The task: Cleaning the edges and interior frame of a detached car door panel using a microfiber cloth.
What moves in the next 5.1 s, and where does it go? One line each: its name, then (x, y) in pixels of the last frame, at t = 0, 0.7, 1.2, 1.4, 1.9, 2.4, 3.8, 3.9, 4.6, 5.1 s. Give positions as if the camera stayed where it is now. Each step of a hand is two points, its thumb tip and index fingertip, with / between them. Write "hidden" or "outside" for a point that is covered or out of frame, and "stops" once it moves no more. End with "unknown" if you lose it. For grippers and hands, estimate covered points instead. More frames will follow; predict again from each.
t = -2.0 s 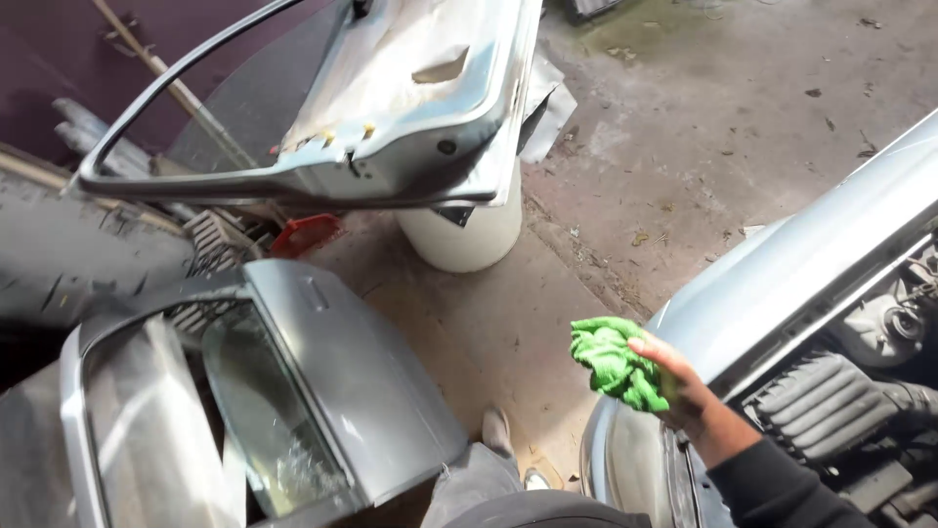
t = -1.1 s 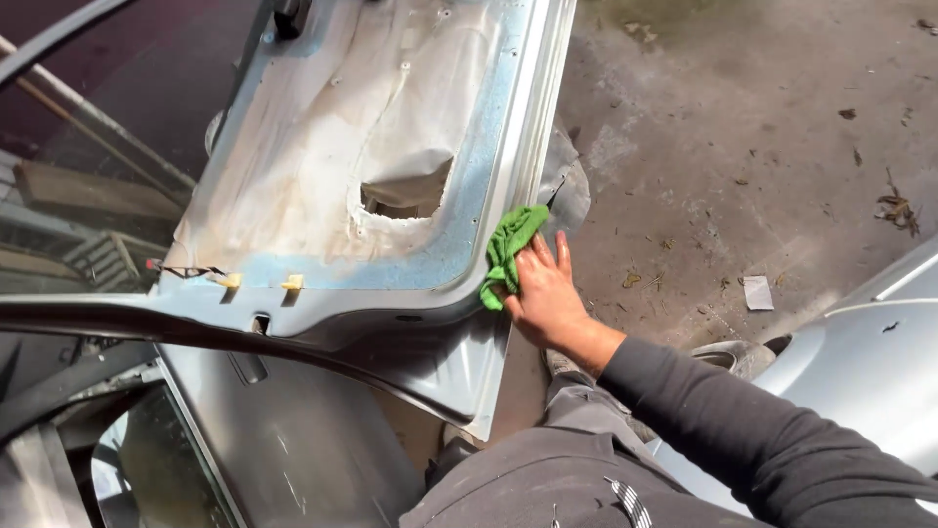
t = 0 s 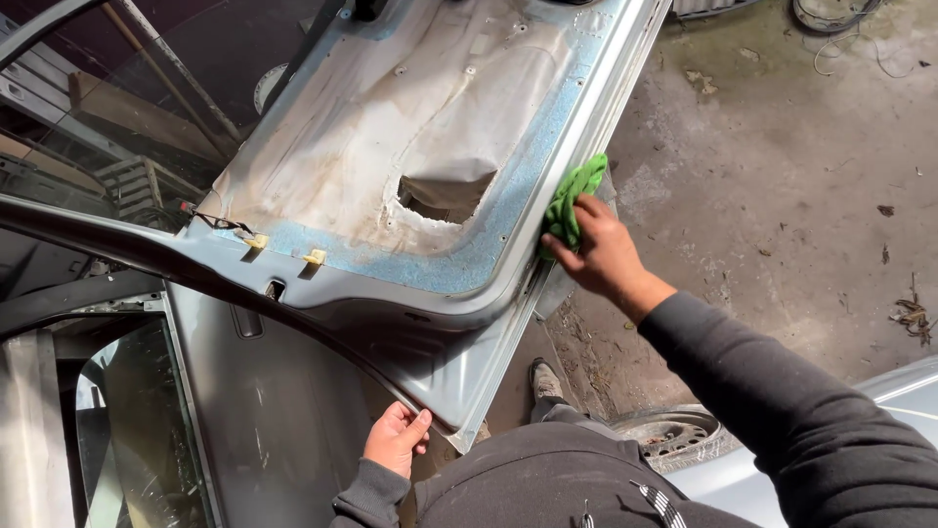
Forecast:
green microfiber cloth: (573, 198) (550, 246) (553, 250) (502, 345) (474, 397) (467, 386) (473, 390) (503, 336) (531, 309) (581, 215)
left hand: (426, 415)/(425, 417) (431, 411)/(428, 416) (433, 411)/(429, 417) (436, 411)/(429, 417) (442, 410)/(435, 412) (444, 410)/(436, 412) (423, 411)/(427, 411) (415, 416)/(419, 413) (386, 467)/(397, 459) (425, 412)/(429, 422)
right hand: (552, 238)/(564, 219) (537, 263)/(543, 249) (536, 295)/(535, 269) (501, 384)/(504, 361) (478, 426)/(486, 407) (495, 391)/(465, 377) (491, 411)/(486, 402) (511, 375)/(509, 368) (520, 353)/(510, 336) (574, 246)/(567, 211)

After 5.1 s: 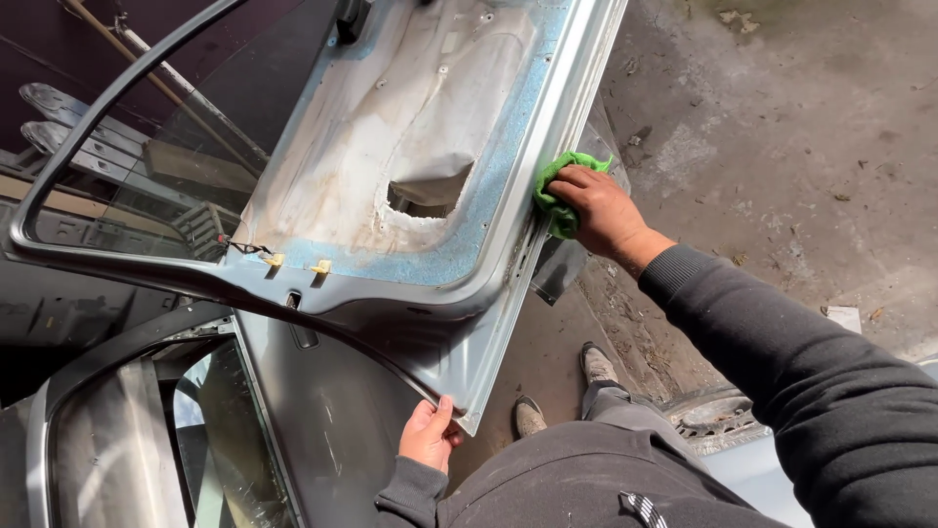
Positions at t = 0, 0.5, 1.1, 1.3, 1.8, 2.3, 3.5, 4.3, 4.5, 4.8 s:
green microfiber cloth: (563, 188) (526, 319) (638, 254) (604, 329) (522, 366) (493, 372) (531, 195) (552, 182) (533, 265) (553, 154)
left hand: (442, 397)/(448, 406) (439, 399)/(438, 411) (437, 397)/(437, 394) (420, 397)/(420, 391) (450, 399)/(461, 363) (381, 386)/(402, 378) (449, 396)/(451, 413) stops
right hand: (562, 220)/(547, 186) (530, 287)/(503, 276) (614, 184)/(508, 220) (576, 237)/(512, 258) (592, 298)/(568, 316) (597, 374)/(560, 343) (466, 260)/(517, 198) (480, 253)/(527, 197) (469, 331)/(510, 280) (491, 245)/(534, 195)

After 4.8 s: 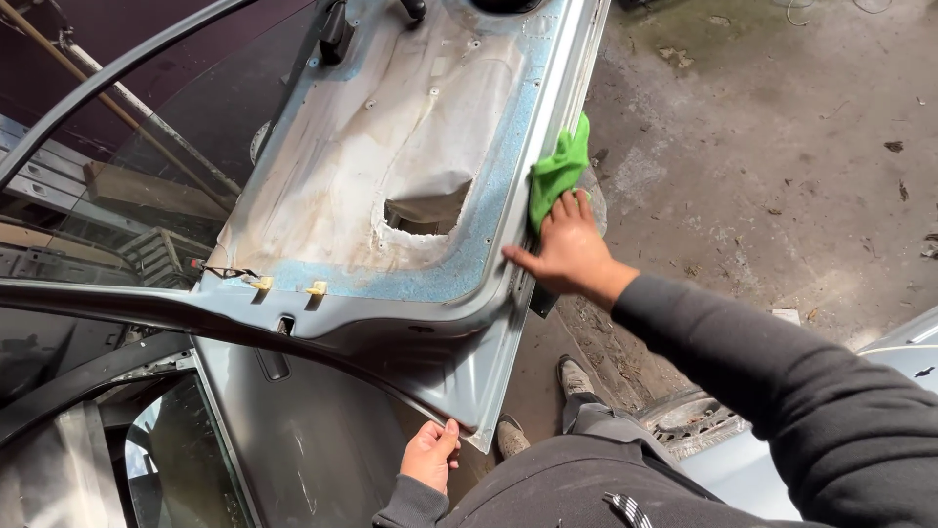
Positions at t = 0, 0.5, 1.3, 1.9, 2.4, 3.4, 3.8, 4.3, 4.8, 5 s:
green microfiber cloth: (558, 173) (566, 146) (552, 204) (542, 243) (523, 306) (500, 340) (525, 277) (542, 262) (479, 426) (535, 290)
right hand: (502, 261)/(537, 213) (548, 192)/(557, 180) (534, 252)/(542, 247) (543, 257)/(543, 250) (529, 313)/(538, 308) (492, 381)/(505, 375) (529, 275)/(537, 264) (543, 244)/(549, 246) (497, 406)/(505, 395) (538, 297)/(531, 284)

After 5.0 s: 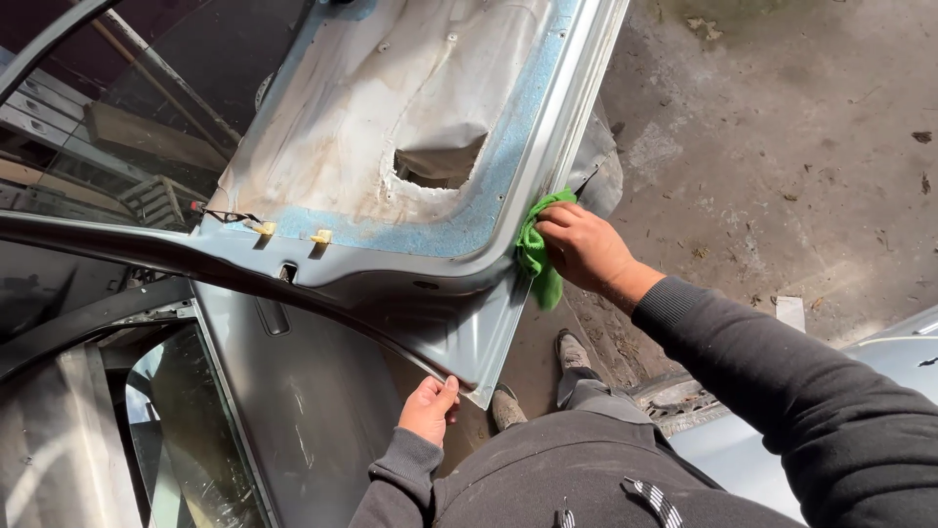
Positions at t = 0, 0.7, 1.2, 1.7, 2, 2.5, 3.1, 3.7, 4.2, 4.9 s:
green microfiber cloth: (539, 243) (564, 154) (561, 156) (552, 161) (546, 188) (599, 88) (617, 21) (555, 165) (587, 40) (554, 149)
left hand: (449, 377)/(449, 395) (446, 377)/(445, 394) (443, 377)/(444, 394) (436, 380)/(440, 395) (437, 383)/(440, 396) (424, 404)/(430, 415) (429, 420)/(433, 430) (462, 402)/(466, 417) (463, 404)/(463, 426) (463, 394)/(462, 418)
right hand: (542, 251)/(535, 237) (547, 208)/(546, 191) (559, 181)/(556, 168) (557, 176)/(553, 165) (549, 211)/(546, 202) (579, 152)/(572, 140) (613, 51)/(613, 46) (559, 212)/(549, 203) (585, 101)/(585, 94) (558, 196)/(545, 197)

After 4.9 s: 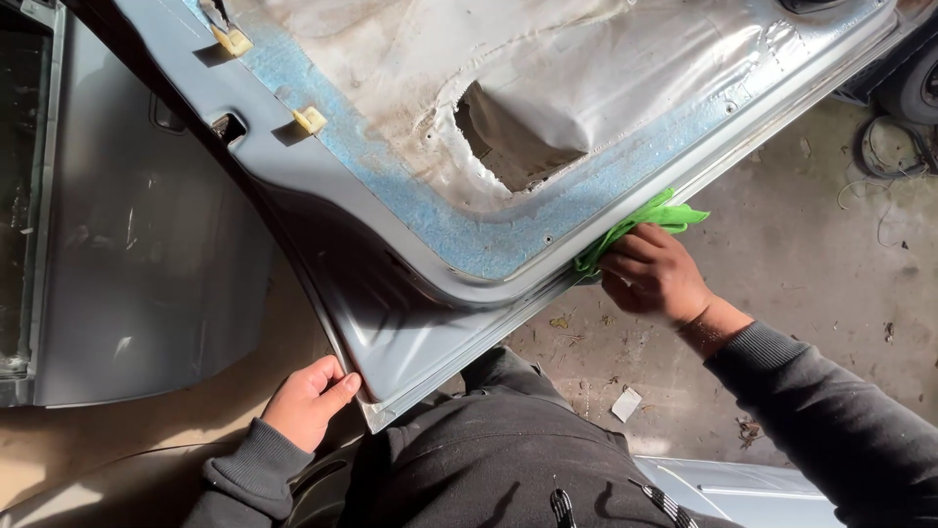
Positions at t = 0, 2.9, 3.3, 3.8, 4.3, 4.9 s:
green microfiber cloth: (638, 229) (797, 154) (663, 202) (726, 179) (711, 181) (638, 223)
left hand: (355, 377)/(336, 401) (263, 381)/(265, 374) (270, 368)/(280, 367) (291, 366)/(297, 375) (304, 369)/(308, 385) (315, 367)/(318, 382)
right hand: (599, 273)/(589, 266) (783, 143)/(796, 137) (636, 232)/(638, 230) (647, 213)/(670, 214) (645, 211)/(665, 223) (616, 228)/(632, 240)

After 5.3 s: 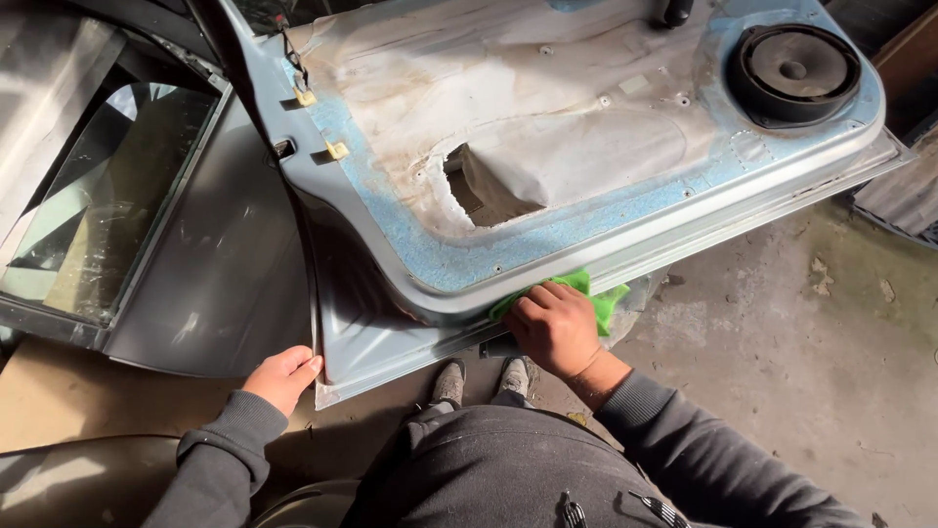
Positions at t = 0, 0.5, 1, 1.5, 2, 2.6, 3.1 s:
green microfiber cloth: (569, 296) (538, 311) (543, 309) (554, 298) (543, 301) (481, 320) (541, 297)
right hand: (506, 307)/(524, 316) (529, 304)/(541, 313) (557, 284)/(570, 301) (550, 288)/(562, 300) (503, 315)/(514, 314) (460, 331)/(473, 336) (553, 278)/(565, 290)

